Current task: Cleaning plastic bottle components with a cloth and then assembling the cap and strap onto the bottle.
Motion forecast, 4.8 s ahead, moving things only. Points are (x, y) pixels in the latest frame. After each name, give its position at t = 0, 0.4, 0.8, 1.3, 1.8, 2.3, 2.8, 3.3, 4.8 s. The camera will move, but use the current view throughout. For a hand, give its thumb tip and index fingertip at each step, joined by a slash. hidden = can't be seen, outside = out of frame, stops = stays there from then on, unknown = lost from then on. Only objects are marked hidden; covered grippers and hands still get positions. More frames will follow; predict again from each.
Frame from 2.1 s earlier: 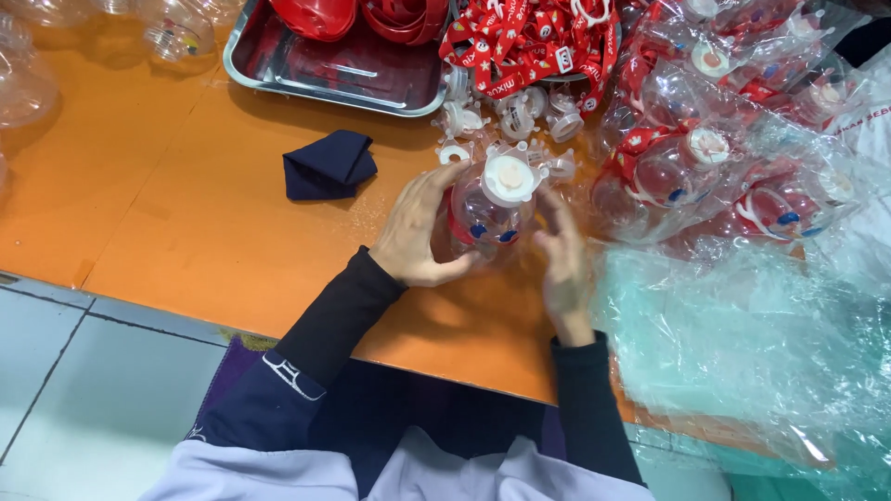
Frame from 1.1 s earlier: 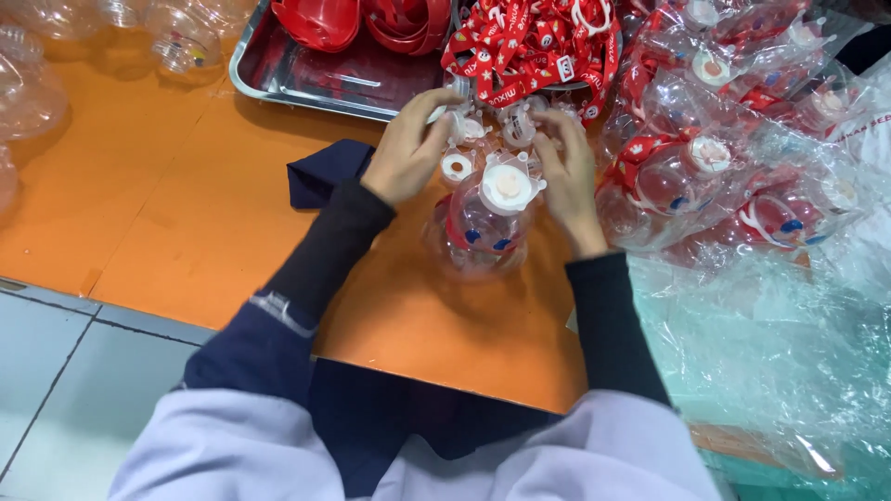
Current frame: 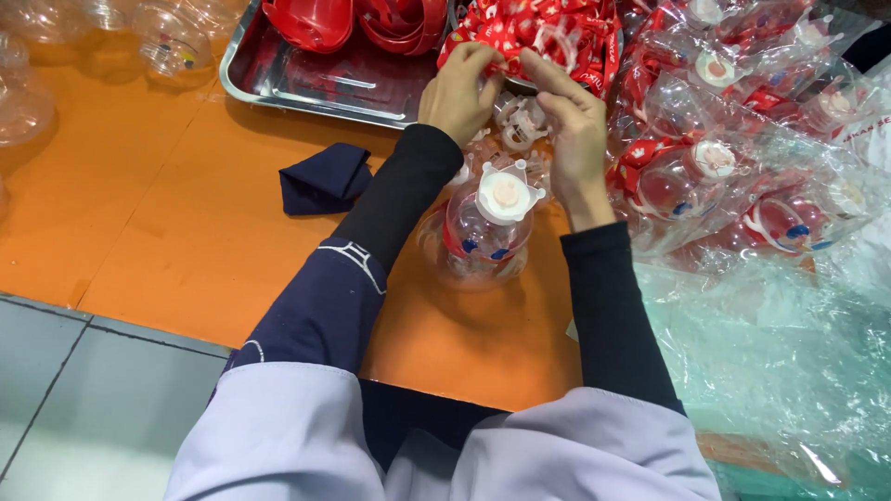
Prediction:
red lanyard strap with white ring: (512, 53) (520, 70) (476, 66) (446, 84) (514, 106) (496, 102) (408, 80) (411, 110) (440, 109)
left hand: (500, 71)/(501, 69) (516, 53)/(548, 50) (391, 20)/outside (316, 21)/(337, 5) (390, 83)/(400, 37) (525, 88)/(532, 92) outside (369, 73)/(379, 82) (418, 108)/(421, 78)
right hand: (540, 95)/(527, 54) (504, 133)/(517, 129) (575, 95)/(571, 88) (558, 124)/(548, 112) (610, 61)/(598, 36) (538, 98)/(554, 38) (564, 135)/(563, 117) (547, 156)/(560, 129) (571, 183)/(551, 169)

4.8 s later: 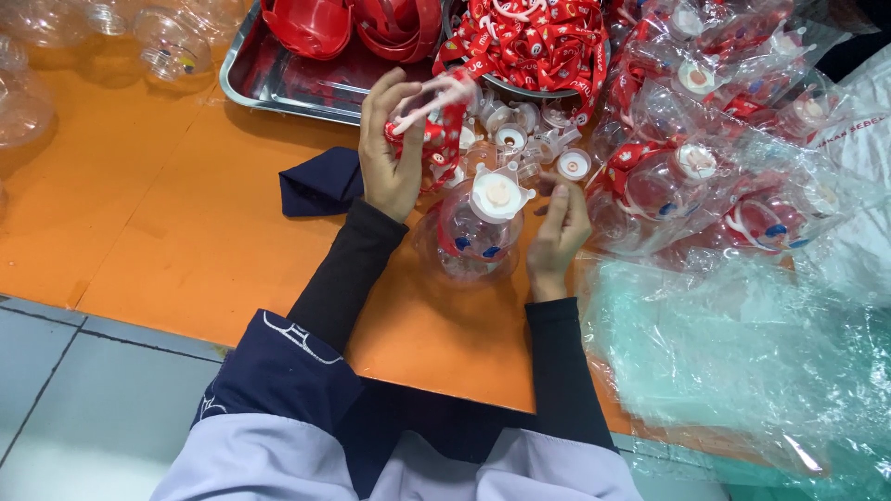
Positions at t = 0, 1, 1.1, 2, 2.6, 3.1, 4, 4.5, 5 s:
red lanyard strap with white ring: (437, 120) (511, 111) (508, 112) (496, 148) (497, 151) (500, 155) (481, 127) (511, 144) (484, 143)
left hand: (416, 119)/(418, 90) (457, 74)/(468, 55) (460, 78)/(466, 57) (454, 105)/(437, 104) (473, 123)/(479, 123) (480, 116)/(492, 100) (436, 111)/(438, 100) (472, 143)/(485, 131) (470, 106)/(469, 109)
right hand: (563, 191)/(543, 177) (543, 144)/(568, 101) (541, 143)/(565, 101) (567, 152)/(576, 140) (547, 153)/(549, 155) (529, 175)/(526, 131) (551, 152)/(569, 154) (569, 139)/(540, 130) (526, 164)/(522, 148)

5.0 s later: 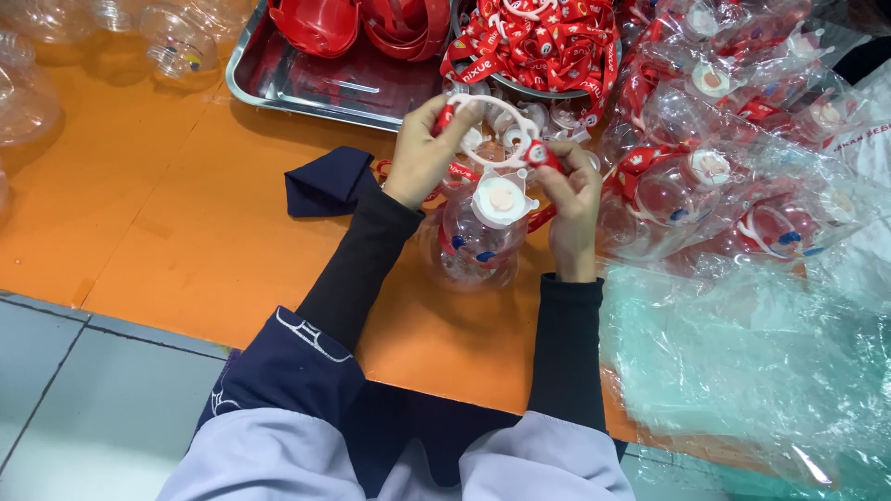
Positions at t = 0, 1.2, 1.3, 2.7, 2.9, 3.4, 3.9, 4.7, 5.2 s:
red lanyard strap with white ring: (494, 145) (494, 154) (484, 153) (491, 153) (497, 149) (517, 135) (500, 164) (472, 212) (461, 218)
left hand: (481, 107)/(480, 110) (484, 112)/(498, 124) (469, 103)/(484, 112) (481, 106)/(497, 118) (482, 107)/(496, 113) (487, 140)/(499, 82) (463, 148)/(483, 124) (482, 220)/(467, 200) (494, 236)/(493, 171)
right hand: (537, 167)/(533, 150) (529, 142)/(512, 155) (525, 141)/(513, 162) (556, 137)/(528, 159) (545, 135)/(526, 139) (577, 148)/(560, 124) (566, 186)/(551, 163) (544, 228)/(542, 203) (558, 205)/(532, 182)

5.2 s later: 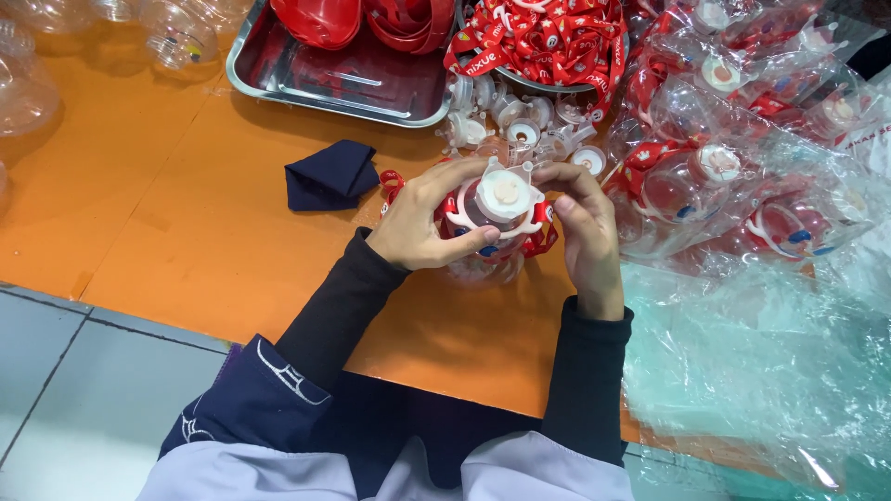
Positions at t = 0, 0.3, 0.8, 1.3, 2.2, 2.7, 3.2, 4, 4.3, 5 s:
red lanyard strap with white ring: (462, 213) (462, 213) (457, 210) (455, 209) stops
left hand: (496, 232)/(495, 165) (498, 239)/(495, 170) (500, 231)/(490, 168) (500, 230)/(493, 169) (485, 210)/(491, 168) (471, 231)/(488, 171) (452, 237)/(488, 166) stops
right hand: (561, 201)/(535, 177) (574, 180)/(527, 205) (540, 198)/(535, 231) (551, 203)/(536, 220) (482, 258)/(505, 231) (478, 262)/(500, 244) (486, 260)/(499, 251) (488, 274)/(524, 265) (535, 229)/(564, 230) (543, 198)/(514, 203)

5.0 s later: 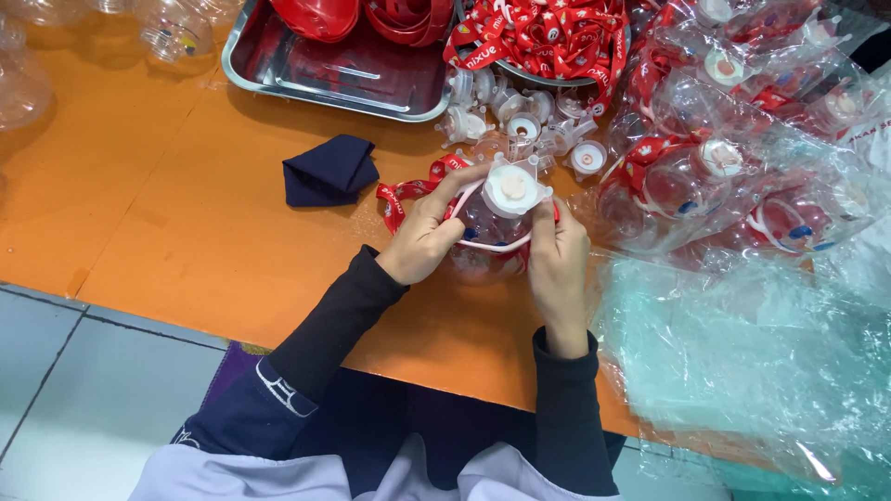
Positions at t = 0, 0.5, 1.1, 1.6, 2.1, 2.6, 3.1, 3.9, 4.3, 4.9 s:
left hand: (455, 229)/(497, 165) (451, 206)/(492, 160) (450, 197)/(485, 168) (450, 193)/(496, 165) (443, 199)/(492, 164) (446, 200)/(493, 166) (450, 208)/(492, 175) (509, 267)/(494, 171) (504, 268)/(497, 169) (487, 231)/(490, 172)
right hand: (546, 196)/(516, 201) (563, 192)/(537, 232) (563, 189)/(540, 228) (557, 192)/(534, 228) (545, 217)/(532, 180) (503, 240)/(534, 182) (505, 254)/(540, 190) (486, 254)/(542, 199) (488, 262)/(536, 238) (488, 261)/(524, 247)

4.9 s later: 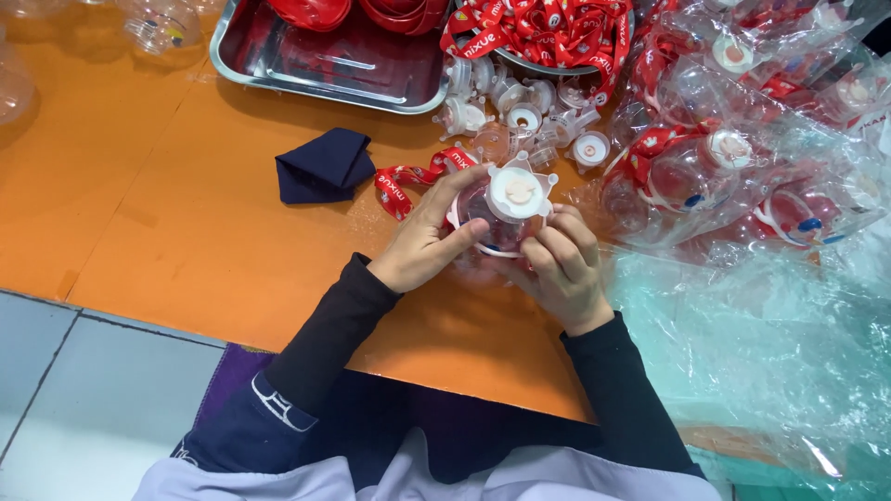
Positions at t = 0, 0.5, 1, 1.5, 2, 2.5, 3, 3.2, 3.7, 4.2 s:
left hand: (486, 225)/(488, 164) (486, 264)/(490, 166) (487, 264)/(487, 166) (489, 263)/(485, 164) (492, 264)/(486, 157) (492, 261)/(496, 154) (494, 266)/(503, 155) (492, 265)/(501, 155) (496, 267)/(501, 142) (486, 268)/(498, 159)
right hand: (487, 256)/(524, 242) (490, 252)/(532, 243) (545, 192)/(515, 166) (554, 165)/(505, 180) (540, 164)/(511, 174) (525, 174)/(512, 179) (529, 169)/(521, 157) (525, 169)/(520, 155) (526, 178)/(524, 160) (528, 177)/(519, 148)

